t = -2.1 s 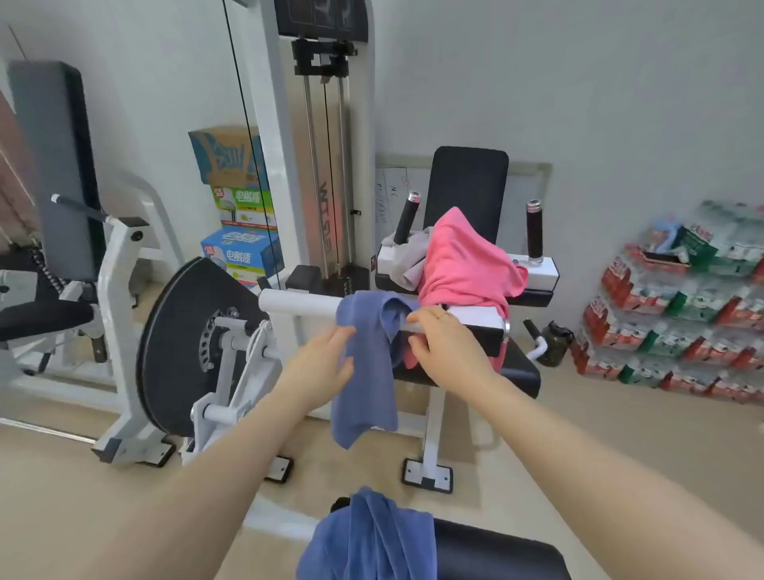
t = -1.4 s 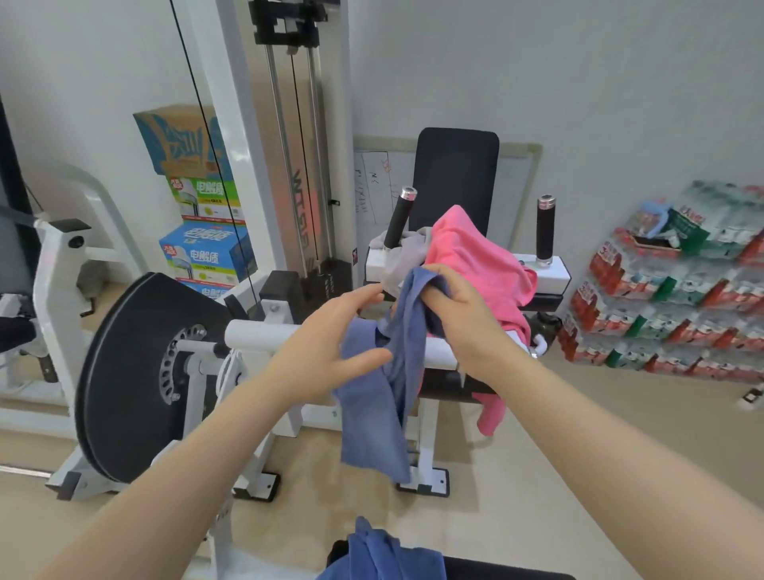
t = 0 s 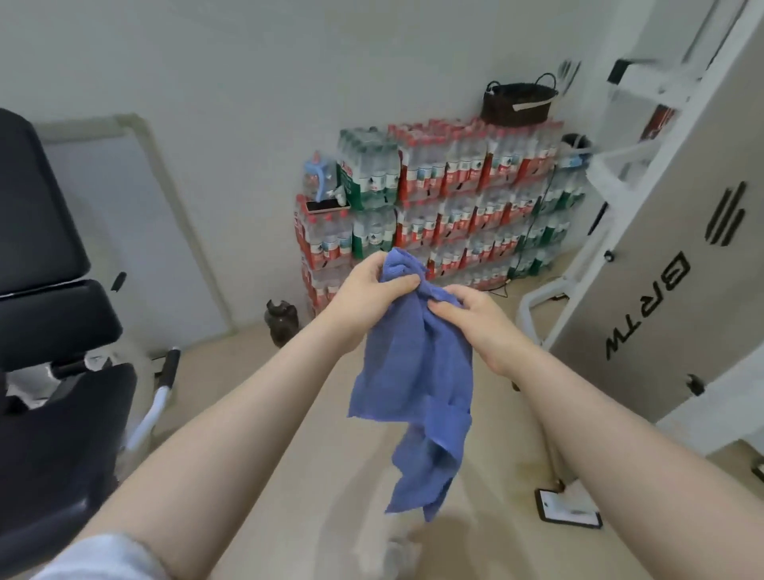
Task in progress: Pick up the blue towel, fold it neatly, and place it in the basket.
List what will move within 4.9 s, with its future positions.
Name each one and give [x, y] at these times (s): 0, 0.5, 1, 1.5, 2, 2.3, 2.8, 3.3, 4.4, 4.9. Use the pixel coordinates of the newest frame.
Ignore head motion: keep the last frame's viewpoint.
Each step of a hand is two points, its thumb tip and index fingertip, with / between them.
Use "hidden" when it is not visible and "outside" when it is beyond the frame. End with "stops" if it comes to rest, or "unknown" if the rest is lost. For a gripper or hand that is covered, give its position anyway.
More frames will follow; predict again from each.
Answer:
blue towel: [420, 377] [479, 207] [464, 134] [421, 122] [410, 144] [408, 139] [419, 139] [421, 145] [405, 135] [405, 139]
left hand: [418, 277]/[421, 271] [469, 165]/[475, 146] [446, 99]/[454, 102] [398, 104]/[398, 109] [425, 122]/[422, 130] [429, 125]/[416, 119] [429, 121]/[410, 120] [374, 128]/[369, 127] [386, 115]/[384, 115] [382, 121]/[381, 118]
right hand: [428, 301]/[421, 301] [472, 168]/[472, 174] [464, 118]/[458, 123] [427, 80]/[425, 80] [431, 131]/[434, 128] [449, 128]/[449, 123] [458, 100]/[454, 102] [453, 110]/[445, 113] [393, 118]/[387, 116] [395, 125]/[391, 128]

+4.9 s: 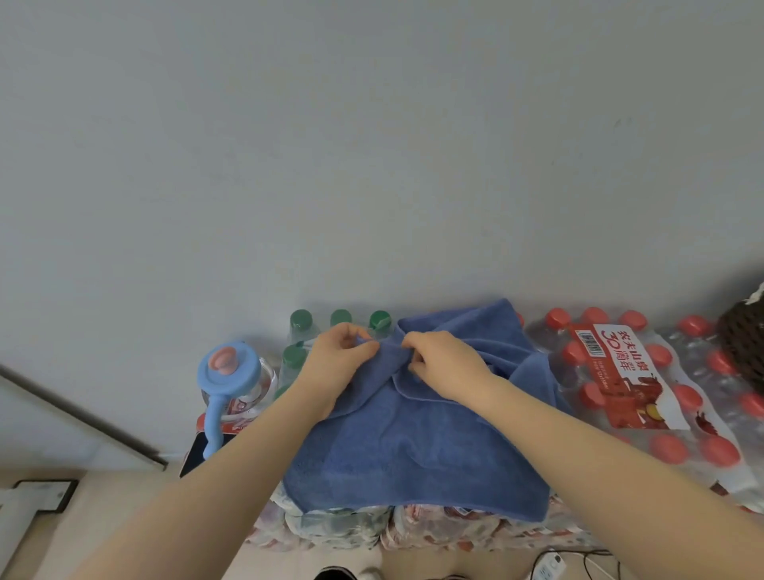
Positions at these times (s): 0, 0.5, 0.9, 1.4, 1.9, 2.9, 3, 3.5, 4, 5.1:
blue towel: [424, 425] [415, 423] [421, 420] [422, 419] [418, 417] [554, 389] [601, 410] [714, 533] [539, 345] [502, 450]
left hand: [375, 342]/[370, 344] [341, 316]/[330, 327] [365, 292]/[358, 299] [356, 301]/[367, 299] [360, 284]/[370, 289] [346, 210]/[371, 216] [372, 233]/[395, 234] [323, 183]/[365, 170] [332, 143]/[354, 135] [377, 519]/[386, 535]
right hand: [415, 354]/[406, 351] [405, 371]/[402, 368] [393, 297]/[382, 301] [366, 294]/[384, 312] [372, 292]/[388, 301] outside outside outside outside [642, 518]/[617, 537]

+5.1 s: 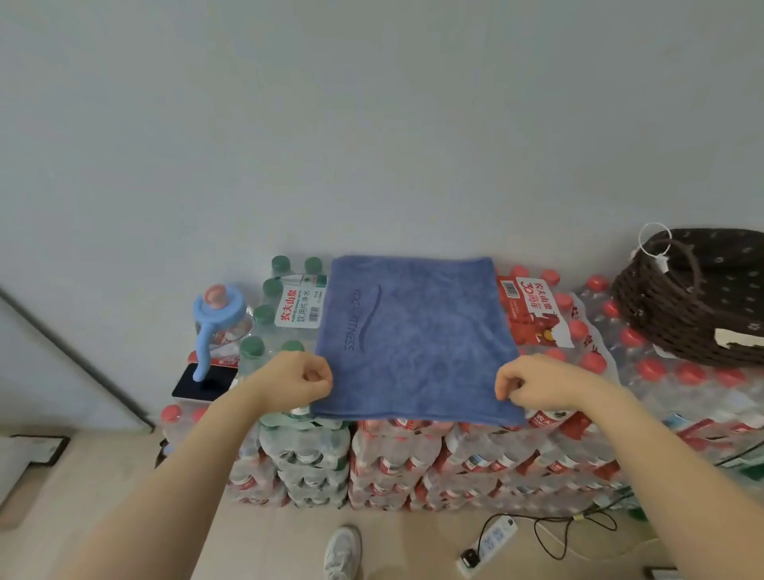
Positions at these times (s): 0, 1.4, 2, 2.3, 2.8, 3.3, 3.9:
blue towel: [418, 338] [399, 312] [401, 314] [400, 311] [398, 310] [405, 315] [419, 325]
left hand: [323, 383]/[328, 393] [342, 250]/[350, 245] [353, 248]/[354, 251] [349, 235]/[358, 242] [350, 239]/[343, 245] [349, 288]/[353, 298] [343, 333]/[346, 345]
right hand: [516, 389]/[496, 401] [363, 246]/[355, 240] [359, 246]/[351, 243] [347, 237]/[347, 241] [349, 243]/[350, 242] [355, 231]/[358, 235] [513, 353]/[506, 346]

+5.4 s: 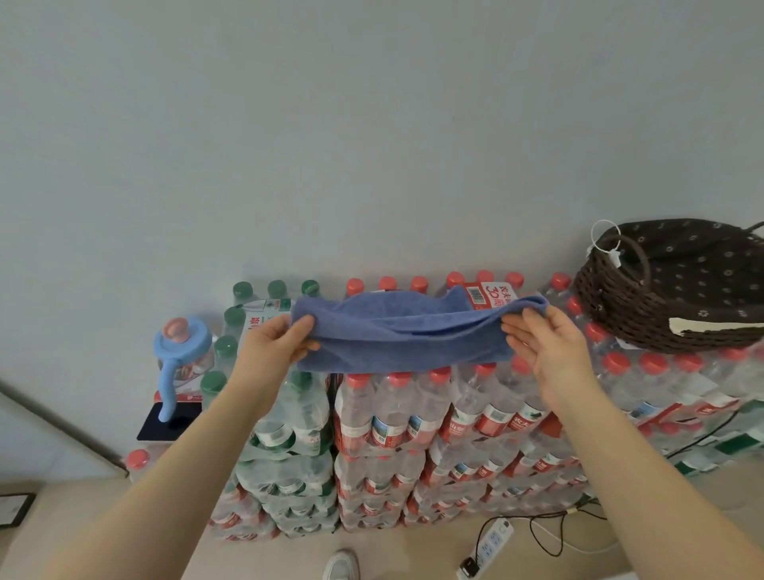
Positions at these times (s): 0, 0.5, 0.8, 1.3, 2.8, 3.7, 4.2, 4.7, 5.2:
blue towel: [412, 331] [443, 224] [445, 337] [434, 334] [429, 327] [428, 319] [386, 320] [381, 324] [406, 316]
left hand: [310, 319]/[318, 326] [312, 200]/[322, 197] [346, 329]/[339, 346] [344, 290]/[350, 300] [414, 331]/[392, 292] [453, 326]/[443, 281] [347, 298]/[356, 313] [353, 304]/[339, 290] [369, 308]/[382, 292]
right hand: [523, 310]/[518, 304] [580, 209]/[588, 204] [581, 343]/[560, 334] [531, 304]/[524, 306] [471, 317]/[485, 292] [484, 285]/[485, 279] [355, 300]/[360, 296] [397, 311]/[408, 285] [425, 306]/[429, 273]

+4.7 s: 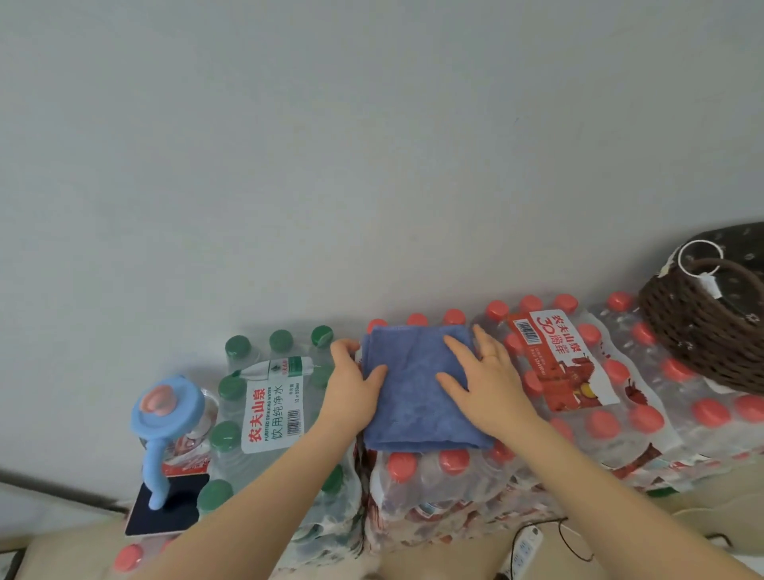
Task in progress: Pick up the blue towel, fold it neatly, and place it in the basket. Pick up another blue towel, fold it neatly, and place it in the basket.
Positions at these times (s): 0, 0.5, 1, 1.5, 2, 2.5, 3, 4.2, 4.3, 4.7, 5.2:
blue towel: [420, 386] [453, 374] [454, 374] [408, 366] [405, 377] [411, 358] [703, 280] outside outside outside outside
left hand: [382, 362]/[363, 346] [404, 368]/[417, 342] [462, 421]/[446, 326] [375, 308]/[395, 318] [391, 336]/[407, 304] [384, 351]/[406, 264] [619, 285]/[621, 246] outside outside outside [641, 424]/[597, 381]
right hand: [440, 369]/[447, 330] [475, 361]/[474, 314] [473, 377]/[480, 369] [397, 400]/[404, 331] [410, 383]/[436, 366] [426, 397]/[440, 374] [717, 299]/[744, 250] outside outside outside [731, 354]/[684, 362]

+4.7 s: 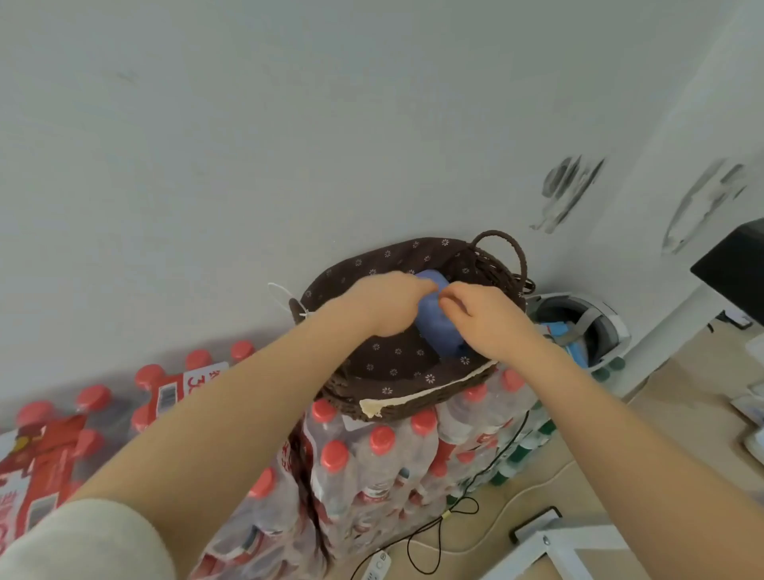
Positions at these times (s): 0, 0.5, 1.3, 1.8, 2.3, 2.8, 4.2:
left hand: [410, 296]/[435, 282] outside/[10, 511] unknown
right hand: [443, 295]/[445, 318] [4, 489]/outside unknown

